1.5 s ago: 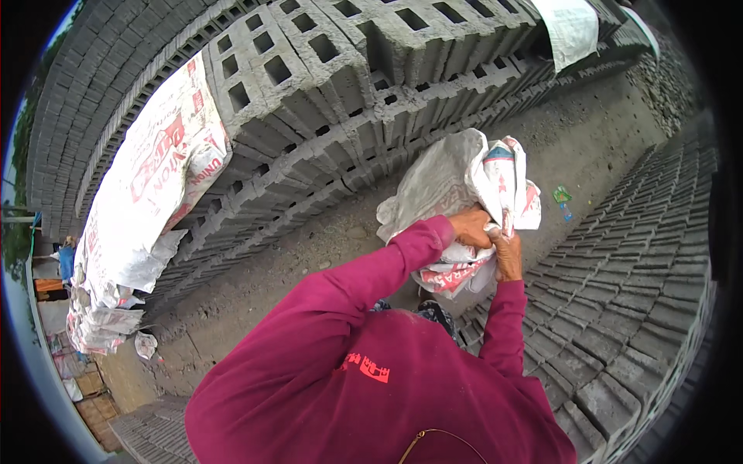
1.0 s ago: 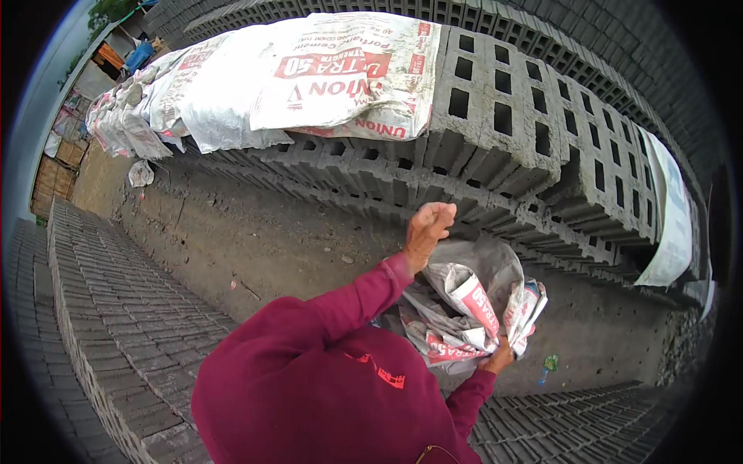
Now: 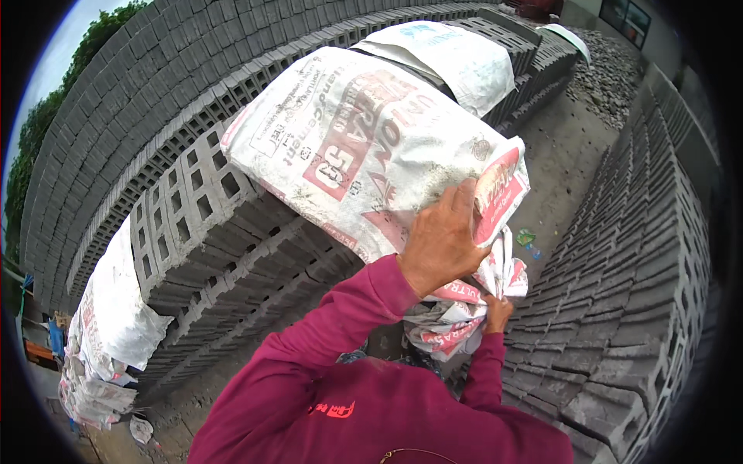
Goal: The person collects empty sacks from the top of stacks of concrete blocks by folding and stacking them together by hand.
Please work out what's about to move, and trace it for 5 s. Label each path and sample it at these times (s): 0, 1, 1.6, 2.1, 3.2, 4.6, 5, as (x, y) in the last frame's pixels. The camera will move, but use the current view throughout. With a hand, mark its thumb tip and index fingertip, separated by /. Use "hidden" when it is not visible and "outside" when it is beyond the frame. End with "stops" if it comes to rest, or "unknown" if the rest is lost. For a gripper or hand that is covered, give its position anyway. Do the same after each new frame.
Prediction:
bundle of empty cement sacks: (464, 304) (526, 250) (588, 150) (598, 96) (608, 72) (661, 134) (676, 149)
red-printed Union cement sack: (366, 151) (490, 215) (564, 147) hidden hidden hidden hidden
left hand: (487, 236)/(471, 182) (507, 222)/(499, 214) (576, 165)/(569, 162) (599, 124)/(598, 124) (613, 88)/(613, 92) (615, 97)/(615, 98) (653, 133)/(651, 136)
right hand: (487, 298)/(490, 293) (552, 260)/(551, 262) (585, 172)/(583, 173) (599, 115)/(600, 121) (614, 89)/(614, 91) (664, 147)/(663, 149) (678, 162)/(677, 162)

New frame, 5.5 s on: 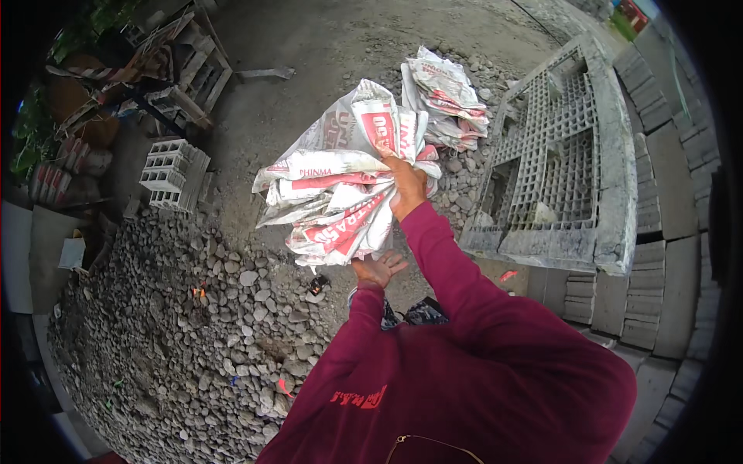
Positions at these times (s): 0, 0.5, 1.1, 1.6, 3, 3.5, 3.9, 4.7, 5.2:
bundle of empty cement sacks: (346, 176) (384, 24) (439, 50) (444, 84) (458, 114) (458, 114) hidden hidden hidden
left hand: (353, 243)/(376, 240) (361, 65)/(376, 75) (383, 81)/(388, 94) (445, 103)/(428, 89) (334, 233)/(329, 236) (470, 406)/(468, 400) (474, 435)/(472, 429) outside/(527, 463) (558, 433)/(555, 434)
right hand: (388, 154)/(385, 152) (434, 13)/(432, 14) (461, 88)/(462, 88) (449, 143)/(451, 144) (361, 391)/(366, 391) (369, 458)/(367, 454) outside outside outside

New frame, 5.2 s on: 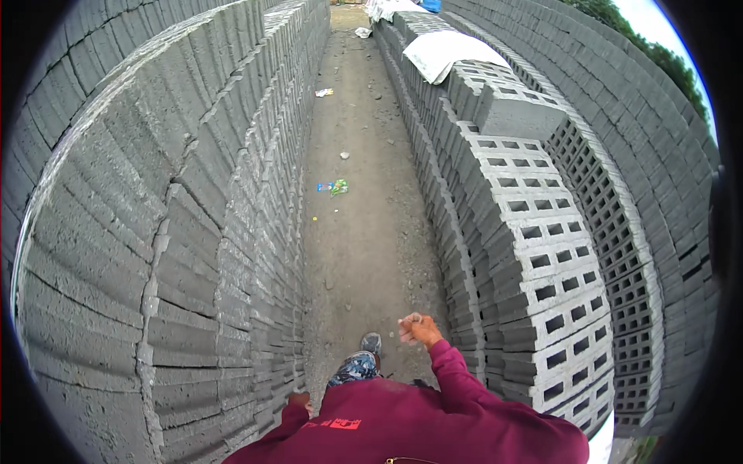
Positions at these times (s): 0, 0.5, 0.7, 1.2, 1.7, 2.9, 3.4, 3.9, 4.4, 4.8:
plain white woven sack: hidden hidden hidden (398, 7) (398, 7) (393, 3) (404, 5) (423, 12) (411, 11) (448, 25)
left hand: (305, 389)/(308, 394) (326, 227)/(325, 232) (321, 216)/(321, 222) (315, 158)/(319, 161) (342, 72)/(343, 76) (385, 13)/(385, 12) outside outside (412, 3)/(415, 8) (434, 13)/(438, 24)
right hand: (400, 319)/(402, 322) (417, 194)/(418, 200) (409, 143)/(410, 149) (366, 78)/(368, 83) (376, 61)/(377, 64) (389, 10)/(393, 16) outside outside (407, 18)/(411, 21) outside

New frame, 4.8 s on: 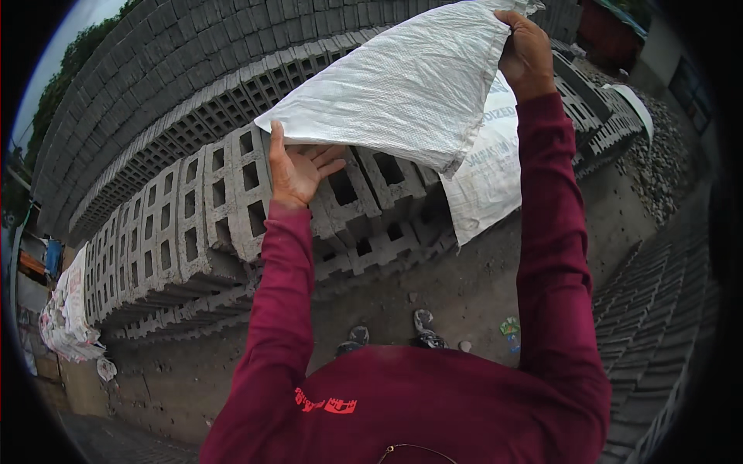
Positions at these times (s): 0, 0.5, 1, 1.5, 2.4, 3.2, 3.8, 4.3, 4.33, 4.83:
plain white woven sack: (401, 90) (507, 107) (465, 136) (453, 128) stops
red-printed Portland cement sack: (72, 296) (72, 296) (72, 296) (72, 296) (72, 296) (75, 311) (97, 312) (128, 273) (133, 276) (115, 296)
white sack with yellow patch: hidden hidden hidden hidden (76, 354) (68, 341) (56, 342) (56, 368) stops
left hand: (274, 123)/(314, 132) (425, 86)/(425, 81) (372, 183)/(370, 178) (219, 399)/(224, 392) (143, 407)/(147, 404) (101, 342)/(94, 339) (67, 337)/(68, 334) (73, 344)/(74, 340) (71, 344)/(72, 339) (51, 356)/(51, 351)
right hand: (497, 12)/(490, 8) (602, 155)/(595, 147) (536, 219)/(530, 217) (361, 317)/(360, 318) (97, 348)/(104, 333) (65, 317)/(71, 326) (82, 310)/(93, 318) (124, 270)/(134, 271) (134, 278)/(144, 281) (63, 246)/(69, 239)

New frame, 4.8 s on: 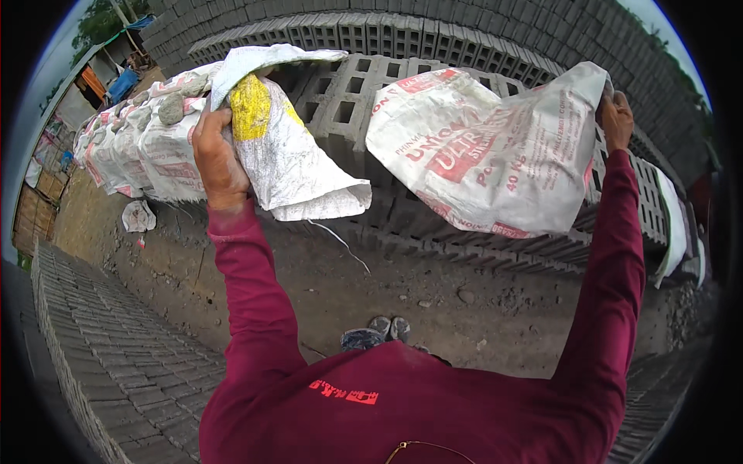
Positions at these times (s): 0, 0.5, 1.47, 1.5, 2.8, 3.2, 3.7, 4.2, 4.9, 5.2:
red-printed Portland cement sack: (488, 151) (509, 143) stops
white sack with yellow patch: (284, 139) (356, 149) (685, 285) (686, 286) (704, 237) (691, 228) (691, 239) (695, 243) (686, 241) (686, 238)
left hand: (211, 117)/(224, 106) (268, 124)/(285, 99) (638, 285)/(635, 256) (639, 291)/(636, 260) (682, 260)/(679, 260) (670, 235)/(668, 240) (665, 260)/(654, 255) (691, 253)/(689, 251) (675, 263)/(673, 259) (677, 262)/(673, 257)
right hand: (597, 86)/(598, 90) (600, 124)/(608, 115) (690, 280)/(691, 274) (692, 284)/(693, 278) unknown

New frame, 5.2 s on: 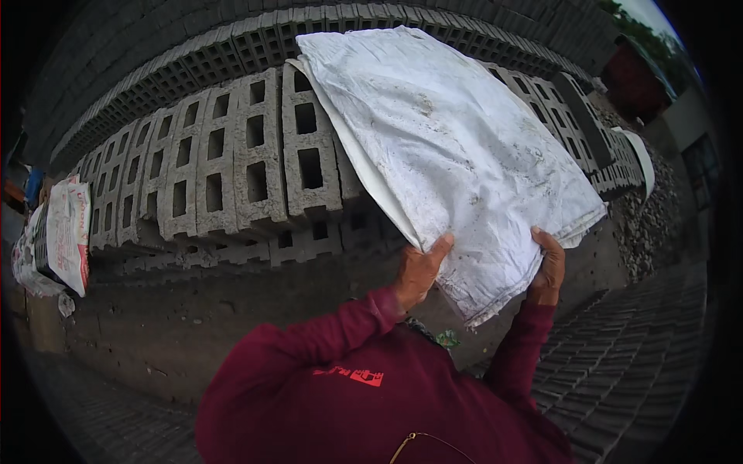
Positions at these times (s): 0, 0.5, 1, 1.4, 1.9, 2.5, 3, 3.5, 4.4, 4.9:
plain white woven sack: (362, 168) (490, 268) (620, 269) hidden hidden hidden hidden hidden hidden hidden
white sack with yellow patch: (447, 162) (562, 233) (622, 247) (658, 259) (658, 234) (675, 194) (641, 154) (634, 159) stops
left hand: (449, 238)/(447, 222) (430, 110)/(432, 102) (654, 189)/(656, 179) (675, 205)/(677, 198) (674, 200)/(676, 199) (688, 139)/(689, 138) (626, 115)/(623, 113) (612, 119)/(607, 117) (624, 135)/(617, 133) (629, 140)/(620, 138)
right hand: (541, 232)/(534, 226) (630, 320)/(619, 295) (585, 352)/(582, 336) (616, 342)/(614, 345) (633, 291)/(629, 289) (671, 224)/(670, 221) (652, 189)/(651, 188) (645, 189)/(645, 188) (639, 189)/(634, 188) (644, 186)/(638, 186)

